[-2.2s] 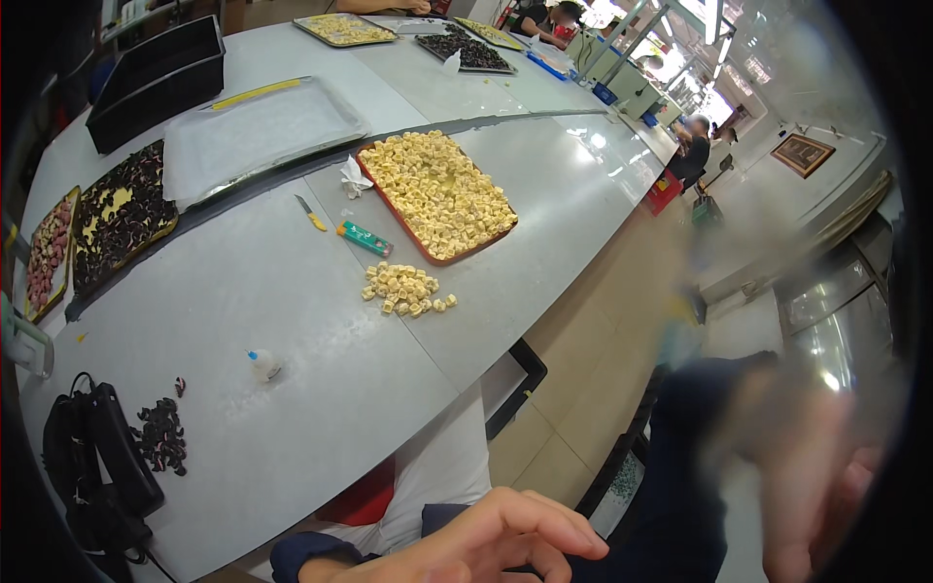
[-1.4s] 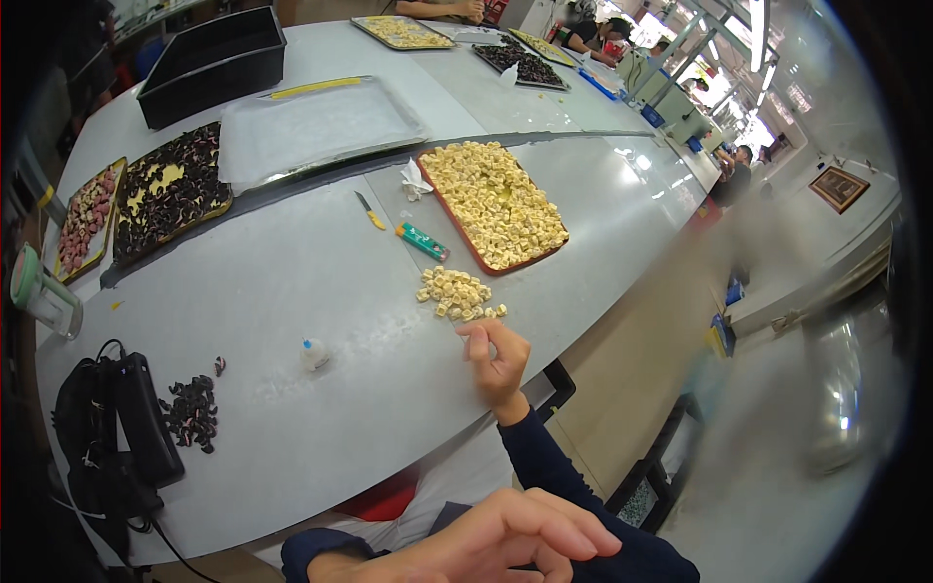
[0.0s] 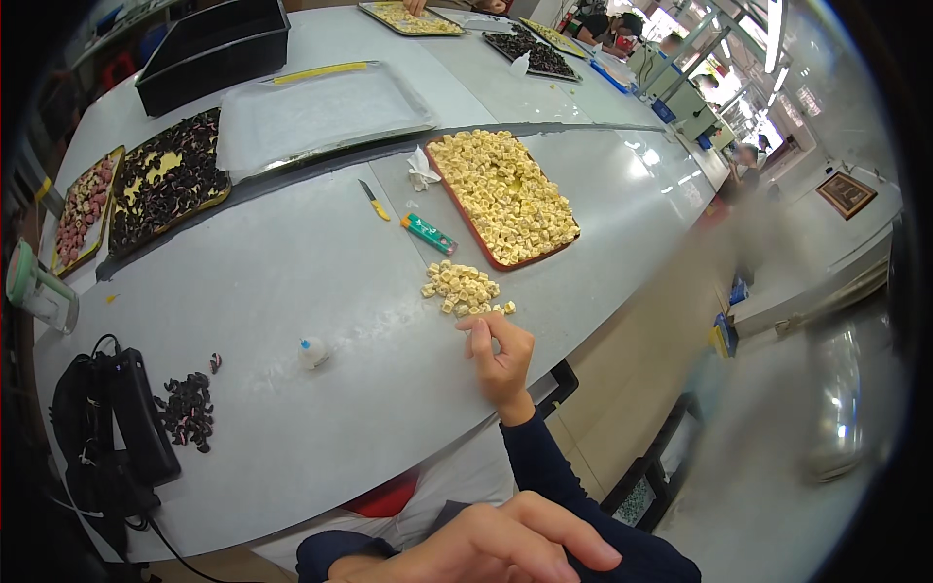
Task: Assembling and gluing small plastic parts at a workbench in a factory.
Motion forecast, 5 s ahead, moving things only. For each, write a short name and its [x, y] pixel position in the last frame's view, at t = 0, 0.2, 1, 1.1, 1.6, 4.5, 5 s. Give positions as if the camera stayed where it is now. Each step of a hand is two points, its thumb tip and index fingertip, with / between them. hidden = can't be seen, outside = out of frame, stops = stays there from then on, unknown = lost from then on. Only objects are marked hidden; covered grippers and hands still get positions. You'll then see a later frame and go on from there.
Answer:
left hand: outside/[569, 553] outside/[564, 557] outside/[538, 578] outside/[533, 579] outside/[542, 566] outside/[539, 561] outside/[533, 562]

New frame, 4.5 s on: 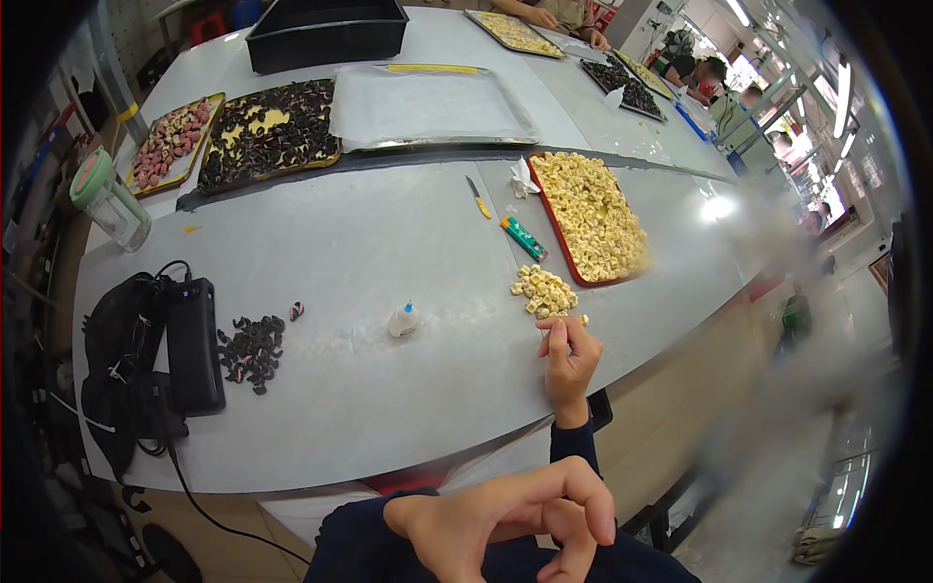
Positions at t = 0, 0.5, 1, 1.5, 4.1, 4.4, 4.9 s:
left hand: outside/[606, 525] outside/[601, 525] outside/[576, 538] outside/[581, 559] unknown

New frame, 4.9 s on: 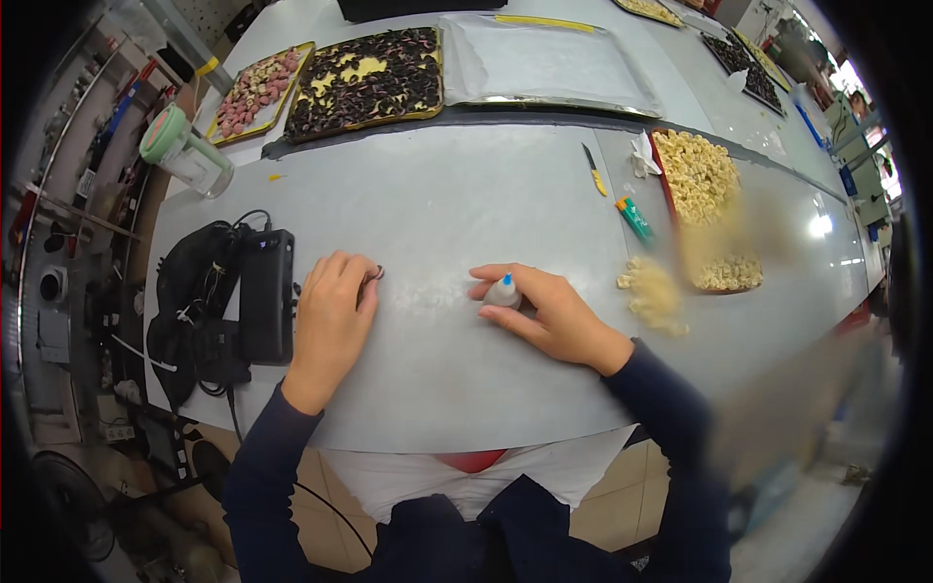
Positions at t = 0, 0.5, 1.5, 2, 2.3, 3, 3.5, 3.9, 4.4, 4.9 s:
small glue bottle with blue needle tip: [501, 294] [558, 260] [613, 213] [609, 242] [587, 255] [556, 270] stops
black C-shaped plastic piece: hidden hidden [498, 339] [512, 352] [502, 342] [507, 356] [508, 359] [508, 360] [508, 354] [506, 351]
left hand: [370, 283]/[369, 274] [436, 289]/[447, 274] [499, 350]/[503, 331] [514, 365]/[521, 345] [505, 359]/[515, 333] [506, 379]/[524, 345] [508, 384]/[525, 346] [508, 389]/[525, 347] [509, 381]/[524, 338] [508, 377]/[522, 334]
right hand: [491, 315]/[481, 276] [541, 271]/[542, 228] [649, 211]/[616, 201] [659, 218]/[606, 212] [635, 242]/[592, 234] [598, 267]/[573, 256] [595, 276]/[577, 257] [596, 280]/[579, 261] [612, 275]/[594, 252] [614, 272]/[591, 244]

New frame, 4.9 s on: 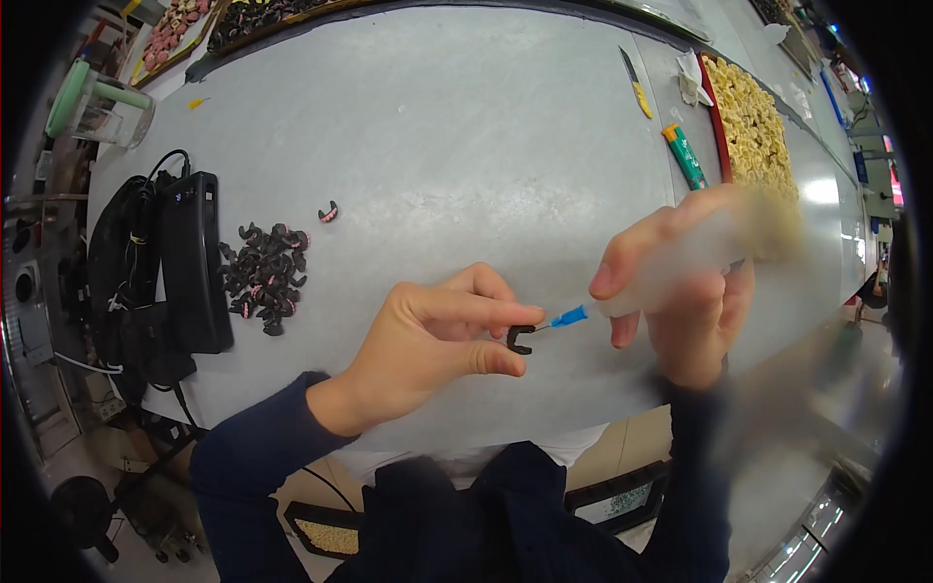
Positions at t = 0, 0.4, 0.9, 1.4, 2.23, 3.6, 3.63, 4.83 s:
small glue bottle with blue needle tip: [665, 267] [709, 154] [653, 151] stops
black C-shaped plastic piece: [518, 338] [508, 324] [509, 326] [509, 322] [488, 309] [489, 254] [490, 242] hidden
cream plastic figure head: hidden hidden hidden [669, 238] [516, 294] [503, 263] [504, 251] hidden
left hand: [518, 374]/[542, 316] [506, 364]/[532, 303] [498, 352]/[526, 284] [497, 347]/[523, 284] [496, 327]/[498, 269] [427, 281]/[437, 247] [401, 272]/[407, 242] [339, 209]/[337, 197]
right hand: [735, 279]/[672, 200] [711, 172]/[700, 137] [636, 172]/[653, 123] [656, 247]/[673, 231] [536, 283]/[522, 282] [490, 283]/[471, 229] [480, 274]/[463, 221] [539, 225]/[522, 189]

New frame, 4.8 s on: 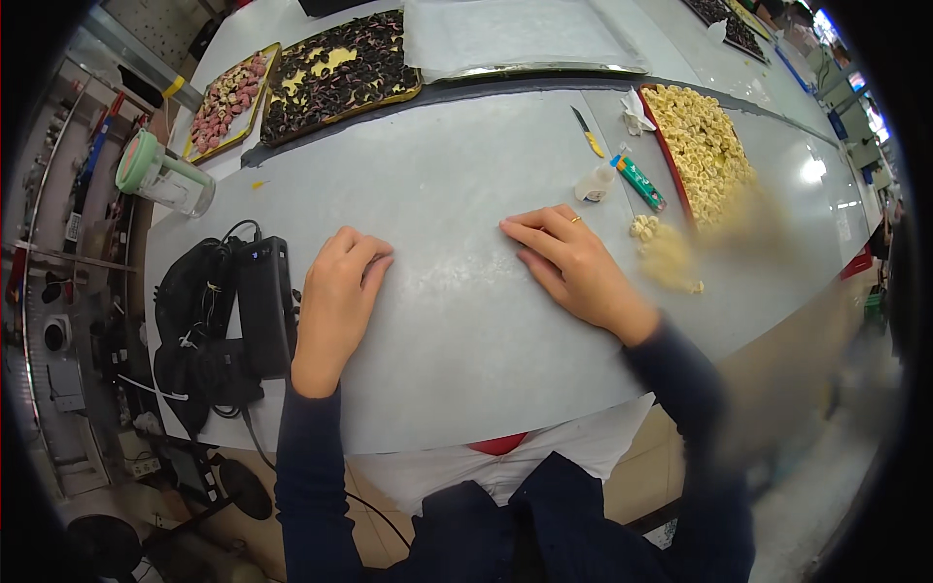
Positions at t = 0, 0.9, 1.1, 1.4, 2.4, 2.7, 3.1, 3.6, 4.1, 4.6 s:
small glue bottle with blue needle tip: [596, 182] [583, 194] [585, 218] [592, 241] [573, 256] [571, 257] [574, 253] stops
black C-shaped plastic piece with pink stripe: hidden [486, 304] [495, 309] [495, 314] stops
left hand: [385, 262]/[382, 252] [490, 320]/[488, 293] [500, 327]/[500, 301] [502, 335]/[500, 306] [504, 342]/[500, 305] [504, 342]/[500, 305] unknown
right hand: [530, 255]/[512, 230] [586, 202]/[581, 179] [594, 214]/[580, 195] [605, 220]/[585, 206] [578, 244]/[560, 236] stops

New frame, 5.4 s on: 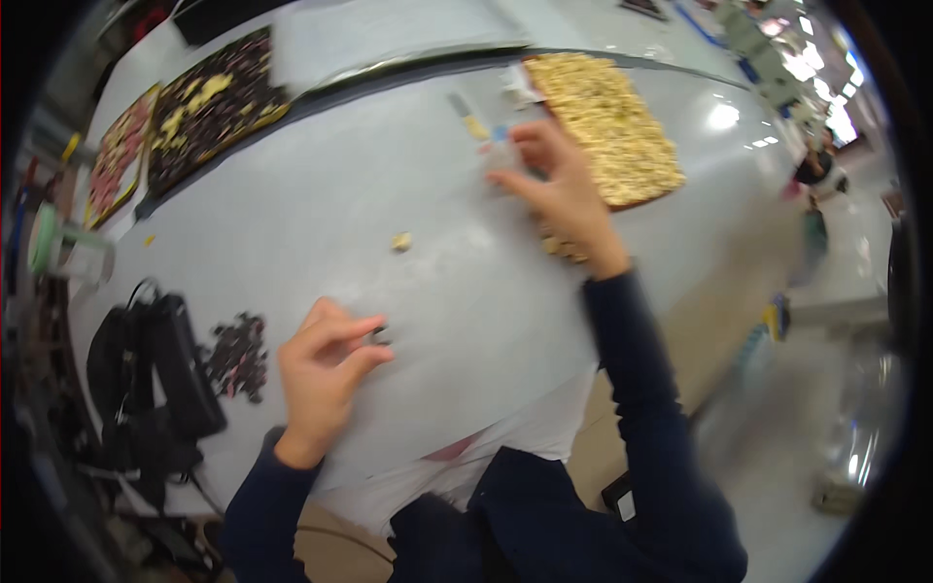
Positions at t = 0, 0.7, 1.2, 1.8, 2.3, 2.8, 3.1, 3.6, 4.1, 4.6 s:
small glue bottle with blue needle tip: [501, 157] [485, 170] stops
black C-shaped plastic piece with pink stripe: [378, 335] [352, 330] [355, 332] [337, 330] [360, 326] [375, 326] [379, 329] [420, 240] [419, 229] [409, 237]
cream plastic figure head: hidden hidden [543, 172] [392, 301] [388, 300] [387, 319] [390, 324] [428, 245] [420, 226] [410, 229]
left hand: [392, 356]/[381, 321] [369, 350]/[359, 322] [364, 350]/[361, 325] [353, 346]/[339, 317] [375, 342]/[358, 314] [385, 346]/[367, 314] [395, 347]/[375, 316] [281, 327]/[265, 290] [266, 337]/[256, 326] [264, 330]/[253, 326]
right hand: [499, 177]/[513, 145] [519, 222]/[515, 206] [539, 186]/[540, 172] [402, 320]/[389, 298] [399, 314]/[389, 293] [397, 323]/[384, 309] [396, 327]/[389, 313] [432, 255]/[411, 238] [431, 245]/[411, 220] [512, 171]/[552, 132]

